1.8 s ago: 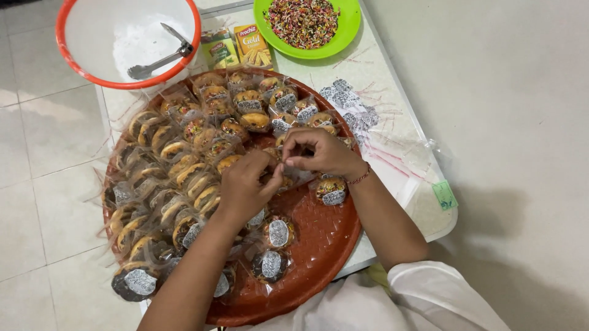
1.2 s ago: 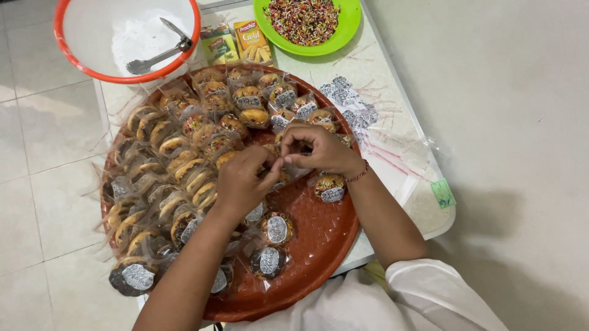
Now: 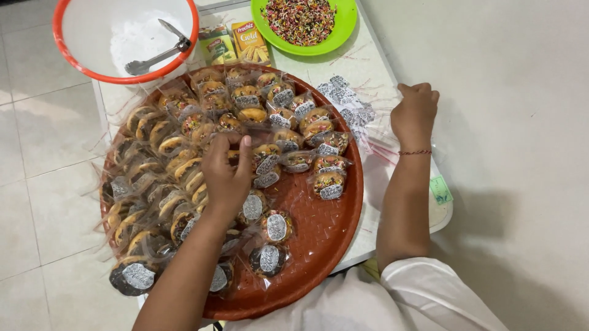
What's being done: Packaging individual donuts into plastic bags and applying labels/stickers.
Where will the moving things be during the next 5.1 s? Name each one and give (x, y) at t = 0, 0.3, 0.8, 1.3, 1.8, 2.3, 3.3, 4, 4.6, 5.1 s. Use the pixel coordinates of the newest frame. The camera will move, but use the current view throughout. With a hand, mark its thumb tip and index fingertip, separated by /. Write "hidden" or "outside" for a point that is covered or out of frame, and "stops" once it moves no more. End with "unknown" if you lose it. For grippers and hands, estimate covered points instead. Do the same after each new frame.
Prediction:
bagged sprinkle donut with label: (266, 158) (266, 158) (267, 157) (267, 158) (269, 159) (275, 158) (276, 160) (277, 144) (274, 141) (278, 144)
left hand: (242, 137)/(244, 146) (242, 137)/(244, 146) (243, 136)/(245, 145) (244, 136)/(246, 146) (241, 138)/(246, 145) (250, 143)/(246, 137) (247, 141)/(237, 150) (263, 147)/(260, 125) (263, 147)/(257, 125) (265, 152)/(261, 143)
right hand: (406, 99)/(396, 90) (390, 95)/(385, 80) (395, 97)/(386, 87) (391, 90)/(387, 97) (351, 111)/(355, 104) (288, 141)/(290, 139) (298, 133)/(283, 139) (286, 148)/(284, 116) (284, 146)/(281, 120) (285, 152)/(287, 135)

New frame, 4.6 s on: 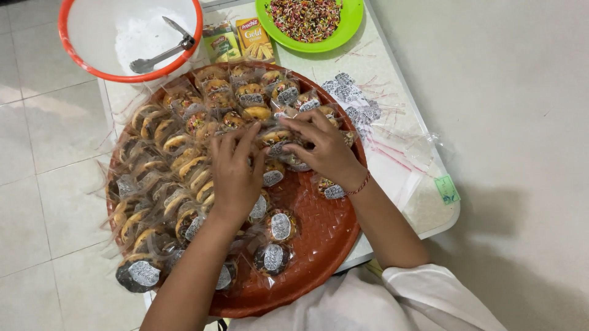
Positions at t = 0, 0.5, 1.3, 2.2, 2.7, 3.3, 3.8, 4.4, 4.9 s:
bagged sprinkle donut with label: (275, 140) (279, 143) (284, 123) (262, 133) (265, 134) (268, 135) (263, 139) (259, 135) (259, 135)
bagged golden donut with label: (257, 113) (257, 113) (257, 113) (257, 113) (257, 113) (257, 113) (254, 114) (281, 125) (278, 156)
left hand: (264, 146)/(257, 124) (265, 151)/(262, 142) (265, 180)/(259, 146) (263, 178)/(265, 152) (259, 172)/(262, 146) (266, 172)/(264, 139) (262, 149)/(264, 134) (245, 138)/(240, 124) (255, 140)/(256, 136)
right hand: (285, 144)/(282, 118) (286, 151)/(288, 134) (291, 135)/(301, 112) (275, 140)/(267, 124) (286, 140)/(266, 131) (287, 129)/(275, 119) (267, 117)/(265, 112) (293, 102)/(289, 100) (294, 137)/(295, 136)

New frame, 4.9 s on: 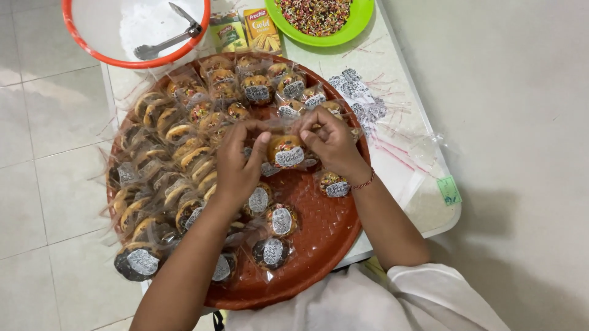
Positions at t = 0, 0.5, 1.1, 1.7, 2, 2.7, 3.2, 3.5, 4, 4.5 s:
bagged golden donut with label: (286, 151) (284, 158) (281, 168) (276, 167) (272, 165) (265, 156) (265, 157) (266, 155) (268, 156) (279, 150)
left hand: (264, 133)/(265, 129) (265, 137)/(265, 138) (280, 147)/(276, 144) (289, 153)/(287, 147) (279, 146)/(278, 146) (243, 125)/(248, 128) (245, 126)/(250, 129) (244, 125)/(250, 128) (243, 127)/(250, 128) (262, 136)/(255, 117)
right hand: (302, 132)/(304, 131) (303, 149)/(305, 151) (292, 139)/(283, 139) (290, 152)/(293, 150) (304, 143)/(307, 143) (358, 104)/(367, 105) (372, 104)/(372, 103) (385, 108)/(378, 104) (302, 151)/(302, 130) (289, 154)/(284, 136)

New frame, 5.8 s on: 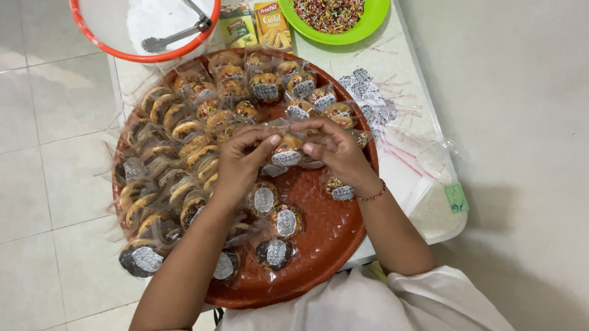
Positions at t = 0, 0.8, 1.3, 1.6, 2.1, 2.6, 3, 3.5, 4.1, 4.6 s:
bagged golden donut with label: (287, 151) (292, 149) (290, 142) (289, 138) (287, 140) (291, 149) (290, 154) (290, 157) (306, 110) (267, 92)
left hand: (279, 141)/(280, 134) (275, 137)/(273, 133) (265, 130)/(272, 131) (287, 145)/(279, 130) (279, 141)/(273, 138) (276, 137)/(268, 157) (275, 140)/(266, 165) (267, 145)/(260, 169) (248, 131)/(235, 123) (254, 133)/(237, 120)
right hand: (303, 148)/(297, 126) (311, 133)/(310, 127) (311, 131)/(310, 129) (316, 128)/(315, 124) (299, 146)/(299, 127) (303, 136)/(309, 149) (301, 140)/(309, 161) (305, 150)/(308, 143) (315, 125)/(315, 98) (276, 101)/(272, 88)

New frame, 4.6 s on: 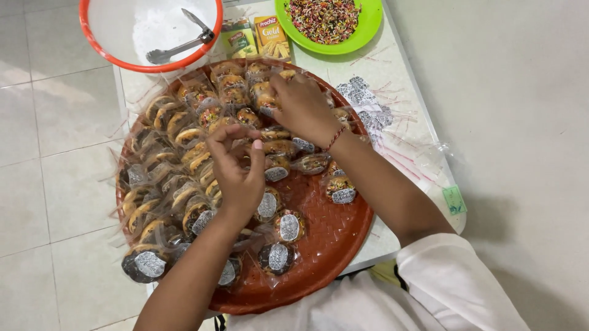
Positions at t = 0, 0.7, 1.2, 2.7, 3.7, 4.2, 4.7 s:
bagged sprinkle donut with label: (261, 91) (266, 81) (292, 169) stops
left hand: (256, 142)/(240, 129) (260, 141)/(245, 129) (241, 140)/(278, 130) (295, 156)/(293, 140) (292, 155)/(294, 147) (297, 159)/(294, 144) (300, 165)/(297, 153)
right hand: (276, 112)/(273, 99) (271, 77)/(274, 75) (301, 140)/(298, 134) (299, 152)/(298, 148) (310, 150)/(308, 150) (300, 157)/(296, 156) (306, 167)/(305, 165)

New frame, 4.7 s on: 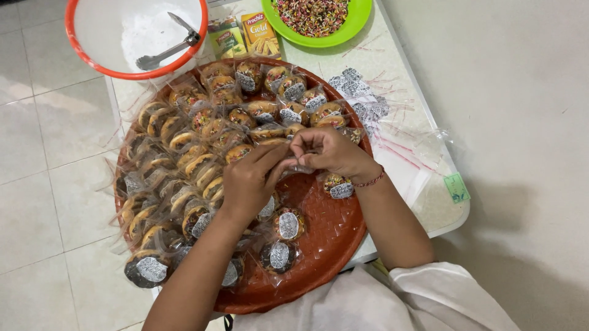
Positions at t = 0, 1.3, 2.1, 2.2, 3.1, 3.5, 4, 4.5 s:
bagged sprinkle donut with label: (277, 168) (264, 157) (271, 149) (273, 146) (279, 151) (277, 140) (276, 136) (286, 152)
left hand: (291, 162)/(288, 149) (242, 132)/(255, 127) (233, 142)/(244, 135) (240, 138)/(248, 134) (248, 138)/(252, 142) (270, 148)/(258, 119) (270, 145)/(261, 122) (286, 162)/(271, 145)
right hand: (298, 163)/(297, 161) (399, 103)/(387, 82) (293, 135)/(293, 133) (296, 132)/(297, 131) (300, 132)/(292, 136) (295, 137)/(286, 114) (286, 145)/(283, 116) (292, 154)/(287, 127)

